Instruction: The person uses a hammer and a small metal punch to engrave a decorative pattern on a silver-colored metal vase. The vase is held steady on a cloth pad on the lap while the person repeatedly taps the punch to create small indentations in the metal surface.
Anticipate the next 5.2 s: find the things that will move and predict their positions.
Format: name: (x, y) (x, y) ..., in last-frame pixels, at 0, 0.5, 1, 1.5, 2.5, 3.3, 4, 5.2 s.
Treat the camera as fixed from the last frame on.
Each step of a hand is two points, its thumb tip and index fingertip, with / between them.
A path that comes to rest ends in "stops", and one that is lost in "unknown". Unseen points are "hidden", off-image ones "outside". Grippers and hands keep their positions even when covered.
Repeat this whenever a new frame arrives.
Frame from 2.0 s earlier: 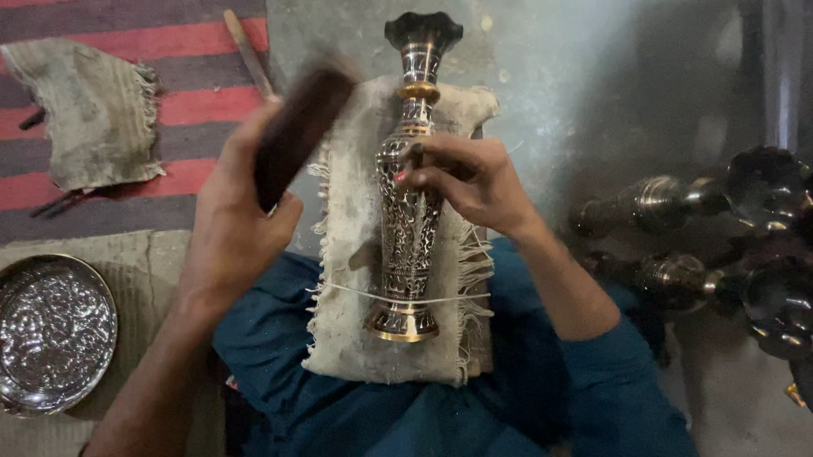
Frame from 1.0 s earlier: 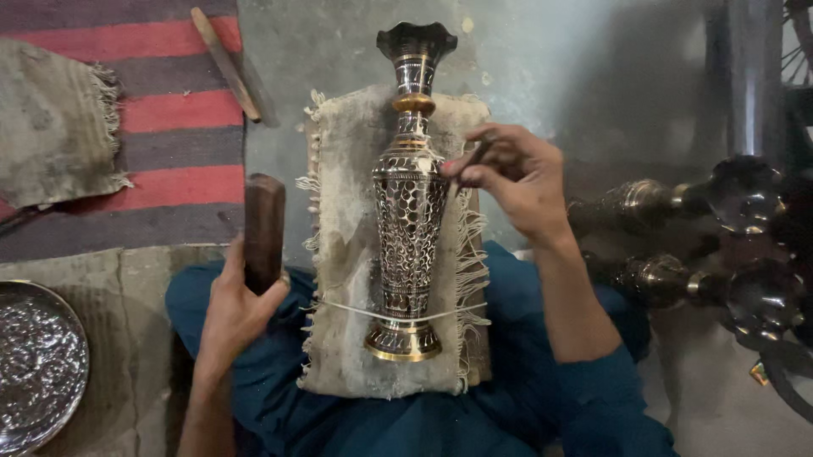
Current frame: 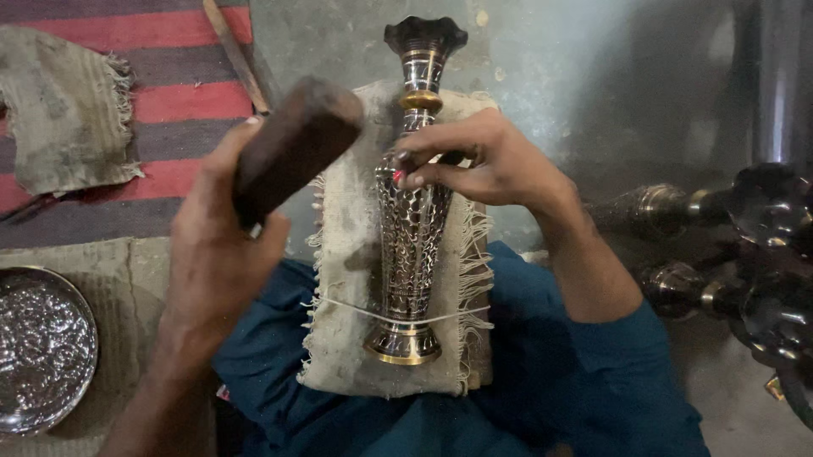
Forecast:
dark wooden mallet stick: (276, 168) (278, 172) (278, 168) (285, 145) (267, 144) (293, 150) (287, 138) (300, 120)
small metal punch: (404, 165) (411, 144) (408, 155) (402, 152) (404, 156) (428, 151) (420, 149) (417, 150)
left hand: (278, 205)/(245, 121) (279, 210)/(259, 131) (267, 180)/(279, 114) (284, 184)/(258, 103) (280, 175)/(241, 91) (303, 208)/(276, 154) (271, 186)/(268, 89) (286, 154)/(292, 65)
right hand: (416, 180)/(395, 160) (412, 170)/(404, 139) (411, 172)/(401, 154) (413, 165)/(402, 140) (412, 173)/(396, 144) (425, 172)/(417, 145) (417, 165)/(411, 139) (416, 164)/(407, 146)

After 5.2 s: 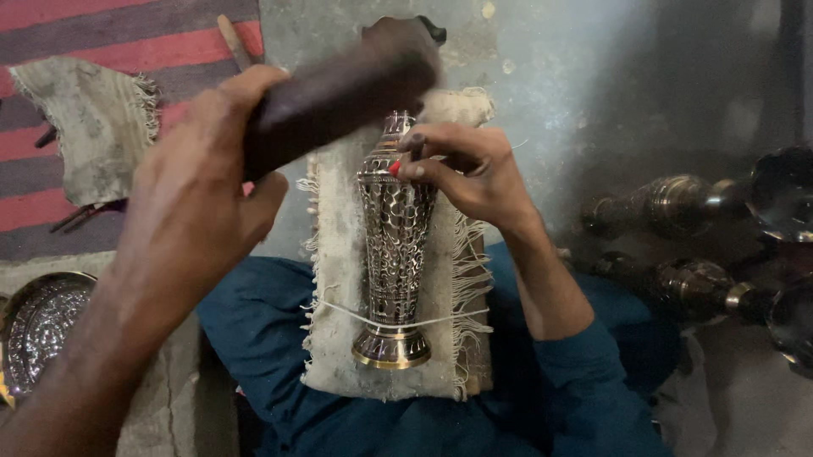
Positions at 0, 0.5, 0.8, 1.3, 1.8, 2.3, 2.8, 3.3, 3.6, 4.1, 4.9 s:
dark wooden mallet stick: (286, 127) (246, 142) (269, 132) (278, 223) (299, 290) (299, 290) (307, 290) (317, 238) (317, 159) (287, 129) (317, 141)
small metal punch: (414, 150) (415, 156) (415, 160) (502, 129) (522, 189) (539, 251) (473, 192) (463, 200) (465, 193) (464, 184) (451, 193)
left hand: (276, 161)/(274, 74) (256, 140)/(288, 97) (278, 124)/(282, 66) (283, 258)/(275, 196) (421, 360)/(435, 338) (438, 373)/(448, 369) (355, 290)/(349, 259) (329, 272)/(328, 228) (319, 203)/(337, 125) (300, 149)/(334, 85) (311, 152)/(343, 95)
right hand: (413, 164)/(404, 147) (414, 169)/(403, 155) (412, 175)/(402, 157) (500, 131)/(501, 117) (515, 193)/(524, 171) (536, 251)/(543, 238) (462, 202)/(466, 182) (455, 209)/(458, 186) (454, 207)/(457, 181) (455, 200)/(461, 172) (448, 201)/(451, 176)

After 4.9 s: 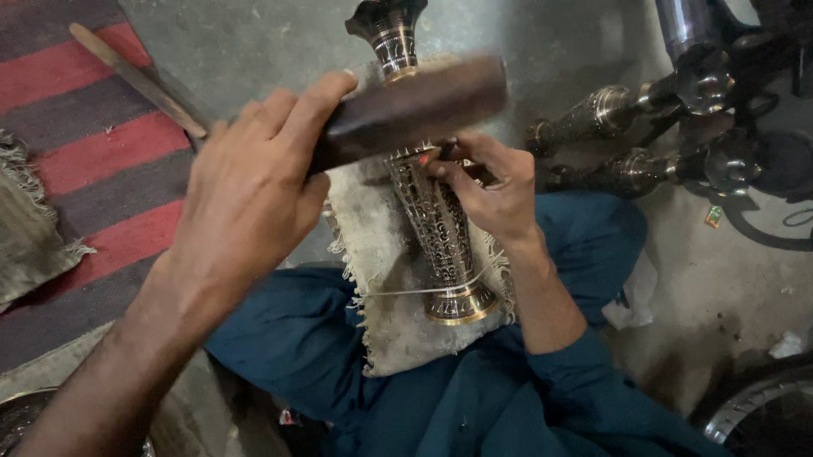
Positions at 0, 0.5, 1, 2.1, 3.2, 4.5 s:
dark wooden mallet stick: (343, 137) (292, 139) (336, 123) (318, 136) (321, 127) (284, 152)
small metal punch: (442, 154) (439, 154) (437, 147) (436, 139) stops
left hand: (305, 153)/(336, 84) (300, 143)/(329, 89) (313, 153)/(335, 82) (305, 181)/(295, 98) (298, 170)/(308, 95) (277, 147)/(310, 94)
right hand: (439, 162)/(439, 138) (437, 161)/(431, 142) (434, 165)/(433, 136) (435, 154)/(432, 120) (431, 151)/(429, 119) (428, 155)/(423, 133)

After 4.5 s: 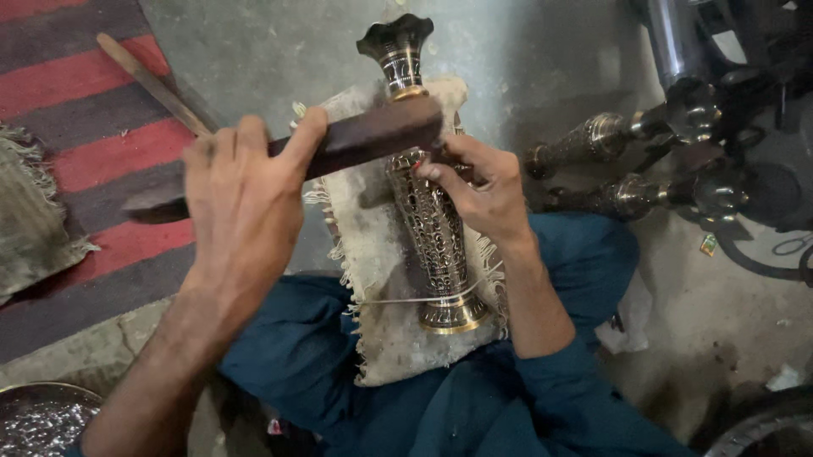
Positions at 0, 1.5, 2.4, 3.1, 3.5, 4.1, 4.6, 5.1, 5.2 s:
dark wooden mallet stick: (290, 159) (312, 157) (308, 142) (305, 142) (296, 155) (316, 150) (284, 168) (308, 140) (305, 134)
small metal punch: (433, 152) (434, 137) (430, 139) (428, 138) (433, 140) (435, 132) stops
left hand: (283, 155)/(318, 106) (303, 200)/(298, 123) (312, 168)/(300, 105) (299, 159)/(303, 97) (288, 168)/(308, 105) (323, 191)/(300, 128) (279, 181)/(292, 124) (307, 172)/(290, 107) (308, 170)/(287, 95)
right hand: (428, 170)/(424, 149) (438, 154)/(432, 127) (429, 152)/(421, 127) (428, 153)/(420, 128) (432, 153)/(424, 127) (432, 144)/(429, 119) (433, 132)/(427, 106) (435, 142)/(438, 113) (436, 141)/(436, 110)

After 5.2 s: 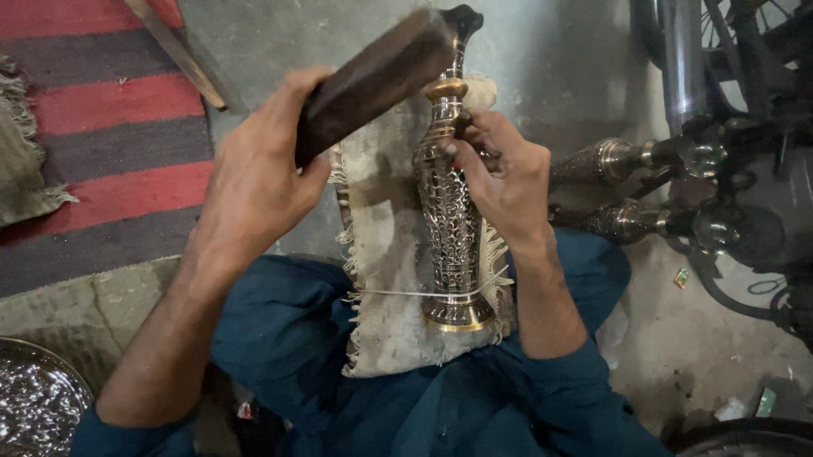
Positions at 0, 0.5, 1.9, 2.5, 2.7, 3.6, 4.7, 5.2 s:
dark wooden mallet stick: (333, 112) (321, 122) (324, 124) (318, 281) (326, 284) (308, 290) (308, 290) (291, 265)
small metal punch: (460, 128) (458, 133) (455, 134) (534, 177) (525, 182) (504, 180) (440, 135) (389, 138)
left hand: (324, 150)/(320, 69) (316, 130)/(351, 76) (324, 137)/(337, 64) (312, 302)/(315, 250) (365, 289)/(352, 241) (454, 306)/(454, 299) (399, 272)/(396, 259) (303, 288)/(274, 263)
right hand: (455, 141)/(460, 110) (457, 140)/(457, 115) (452, 139)/(453, 117) (538, 160)/(540, 150) (516, 170)/(522, 158) (504, 162)/(500, 150) (439, 156)/(434, 131) (401, 159)/(378, 138)

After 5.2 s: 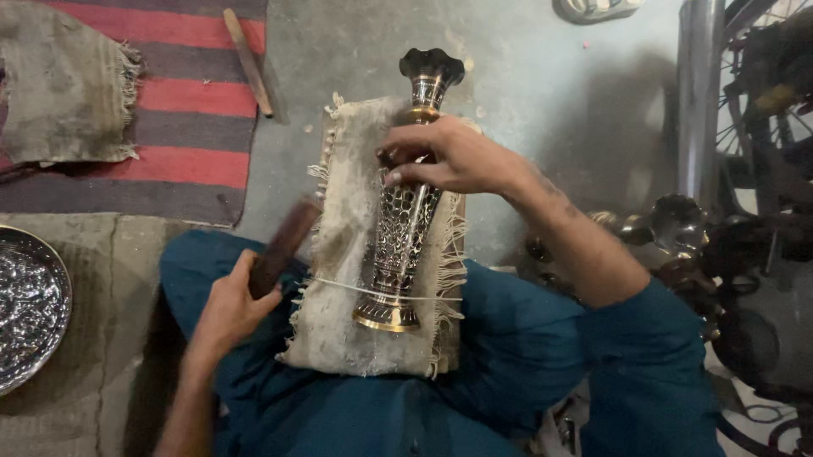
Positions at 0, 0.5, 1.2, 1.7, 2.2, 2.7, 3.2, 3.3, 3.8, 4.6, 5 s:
dark wooden mallet stick: (277, 256) (283, 217) (292, 190) (289, 181) (291, 186) (266, 178) (295, 192) (291, 189) (287, 186) (291, 200) (294, 198)
left hand: (284, 284)/(267, 255) (293, 251)/(265, 202) (292, 216)/(275, 158) (297, 213)/(273, 153) (292, 208)/(283, 152) (288, 202)/(275, 145) (301, 230)/(278, 171) (301, 227)/(275, 169) (281, 209)/(282, 145) (331, 223)/(307, 187) (306, 243)/(283, 192)
right hand: (391, 181)/(377, 159) (391, 179)/(372, 154) (394, 179)/(375, 158) (391, 180)/(375, 157) (394, 177)/(382, 162) (395, 178)/(378, 155) (394, 177)/(373, 154) (395, 175)/(373, 152) (397, 183)/(381, 165) (406, 179)/(398, 151) (401, 178)/(392, 150)

